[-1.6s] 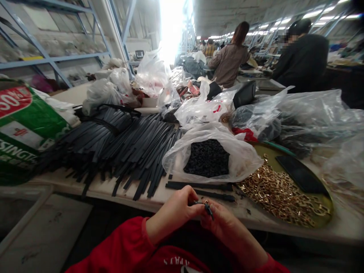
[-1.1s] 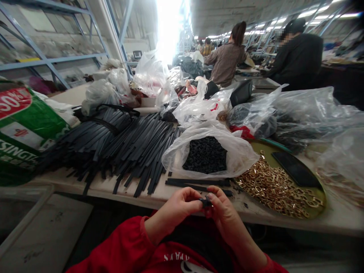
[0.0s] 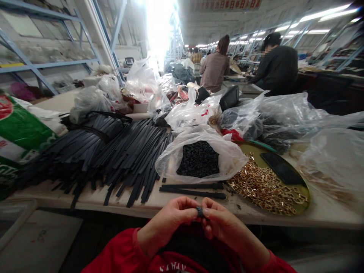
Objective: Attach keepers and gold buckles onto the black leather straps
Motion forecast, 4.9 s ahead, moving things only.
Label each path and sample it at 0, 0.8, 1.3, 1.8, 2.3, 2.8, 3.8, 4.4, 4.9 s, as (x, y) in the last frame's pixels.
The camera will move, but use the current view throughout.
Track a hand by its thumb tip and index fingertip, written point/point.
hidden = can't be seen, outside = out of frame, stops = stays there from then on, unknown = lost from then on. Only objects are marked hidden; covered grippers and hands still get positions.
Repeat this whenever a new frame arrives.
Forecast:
black leather strap: (198, 212) (199, 211) (200, 210) (194, 191) hidden hidden hidden hidden hidden
black leather strap: hidden hidden hidden (153, 173) (167, 167) (154, 187) (183, 203) (189, 197) (193, 192)
small black keeper loop: hidden hidden hidden hidden hidden hidden (204, 179) (204, 185) (201, 189)

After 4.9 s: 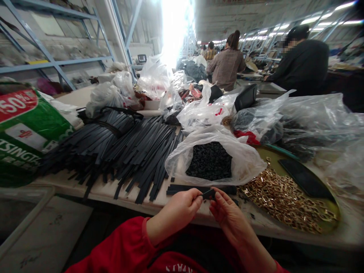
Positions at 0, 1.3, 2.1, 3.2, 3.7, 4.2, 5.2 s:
black leather strap: (204, 196) (210, 209) (213, 206) (203, 189) (204, 198) (205, 207) (206, 214)
gold buckle: hidden hidden hidden (208, 199) (218, 194) (208, 205) (205, 213)
small black keeper loop: (212, 193) (215, 207) hidden hidden hidden hidden hidden
left hand: (202, 197)/(203, 202) (206, 214)/(209, 213) (211, 207)/(210, 214) (205, 196)/(204, 202) (201, 203)/(198, 212) (210, 214)/(209, 214) (210, 219)/(203, 221)
right hand: (215, 194)/(214, 189) (212, 209)/(214, 202) (272, 175)/(269, 178) (210, 198)/(210, 194) (220, 198)/(218, 193) (210, 207)/(210, 209) (209, 213)/(210, 215)

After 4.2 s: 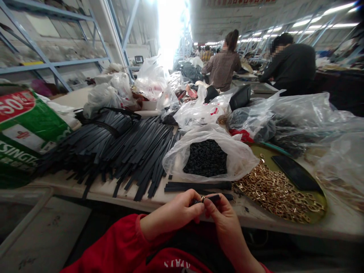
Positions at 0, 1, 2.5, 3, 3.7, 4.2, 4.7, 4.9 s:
black leather strap: (200, 201) (202, 207) (192, 183) (195, 185) (199, 193) (199, 197) (195, 200) (195, 200)
gold buckle: (203, 199) (201, 206) hidden hidden hidden (199, 198) (201, 200) (202, 200)
small black keeper loop: hidden hidden (203, 180) (203, 183) (203, 192) hidden hidden hidden
left hand: (205, 207)/(204, 208) (205, 211)/(198, 214) (196, 184)/(194, 189) (197, 187)/(195, 191) (201, 193)/(202, 200) (197, 201)/(201, 192) (200, 203)/(196, 200) (200, 203)/(198, 200)
right hand: (205, 201)/(205, 203) (204, 206)/(205, 209) (205, 182)/(206, 182) (206, 182)/(206, 179) (205, 193)/(203, 190) (203, 198)/(200, 201) (201, 204)/(203, 205) (203, 203)/(206, 206)

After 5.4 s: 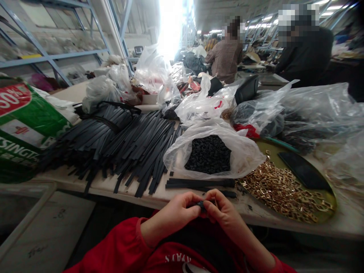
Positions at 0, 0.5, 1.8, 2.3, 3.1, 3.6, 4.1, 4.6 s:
black leather strap: (198, 206) (200, 212) (213, 189) hidden hidden hidden hidden hidden
black leather strap: hidden hidden hidden (160, 148) (175, 232) (183, 201) (183, 195) (184, 195)
left hand: (206, 210)/(207, 208) (207, 217)/(210, 214) (207, 195)/(204, 189) (162, 149)/(159, 148) (192, 229)/(191, 234) (195, 187)/(199, 187) (193, 183)/(198, 180) (191, 190)/(199, 183)
right hand: (204, 202)/(207, 204) (205, 207)/(209, 210) (230, 191)/(230, 190) (216, 193)/(222, 182) (231, 188)/(223, 187) (217, 152)/(214, 149) (216, 161)/(212, 155) (223, 165)/(222, 165)

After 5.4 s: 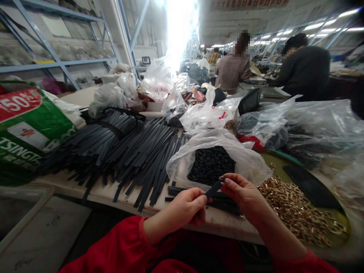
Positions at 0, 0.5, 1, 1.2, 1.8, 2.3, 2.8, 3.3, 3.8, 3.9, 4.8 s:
black leather strap: (207, 195) (205, 198) (210, 206) (213, 210) (218, 206) (212, 203) (199, 198) (202, 198) (202, 205) (202, 205) (207, 214)
gold buckle: hidden hidden hidden hidden hidden (269, 182) (205, 212) (205, 207) (211, 201) (211, 202) (205, 214)
small black keeper loop: (222, 180) (212, 196) (211, 206) hidden hidden hidden hidden hidden hidden hidden hidden
left hand: (207, 197)/(210, 204) (204, 199)/(202, 210) (211, 212)/(208, 222) (212, 214)/(209, 227) (217, 211)/(215, 210) (214, 208)/(214, 210) (203, 204)/(200, 207) (202, 203)/(200, 211) (200, 208)/(200, 216) (201, 209)/(201, 217) (205, 218)/(202, 223)
right hand: (226, 179)/(225, 177) (217, 195)/(217, 199) (213, 210)/(213, 208) (219, 207)/(219, 205) (273, 185)/(275, 188) (270, 182)/(268, 184) (206, 211)/(205, 209) (207, 208)/(208, 206) (215, 200)/(214, 195) (213, 202)/(213, 197) (214, 209)/(210, 218)

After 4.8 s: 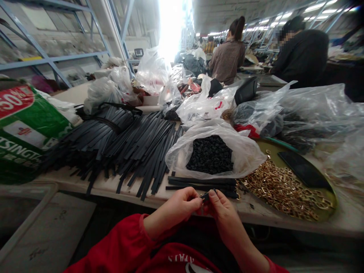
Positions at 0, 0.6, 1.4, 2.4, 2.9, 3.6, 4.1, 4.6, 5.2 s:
black leather strap: (204, 197) (203, 188) (173, 214) (189, 172) (199, 178) (197, 182) (197, 184) (198, 187) (199, 188)
small black keeper loop: hidden hidden hidden (200, 171) (208, 174) (205, 179) (203, 182) (204, 185) (205, 189)
left hand: (202, 201)/(200, 206) (205, 193)/(204, 189) (199, 172)/(197, 176) (190, 173)/(189, 177) (198, 181)/(197, 186) (198, 183)/(196, 188) (199, 185)/(198, 190) (199, 190)/(198, 193) (204, 197)/(202, 186)
right hand: (211, 192)/(207, 201) (212, 185)/(208, 196) (210, 172)/(208, 171) (200, 169)/(202, 172) (211, 175)/(209, 173) (208, 180)/(208, 178) (207, 182)/(205, 177) (207, 187)/(203, 178) (208, 188)/(205, 188)

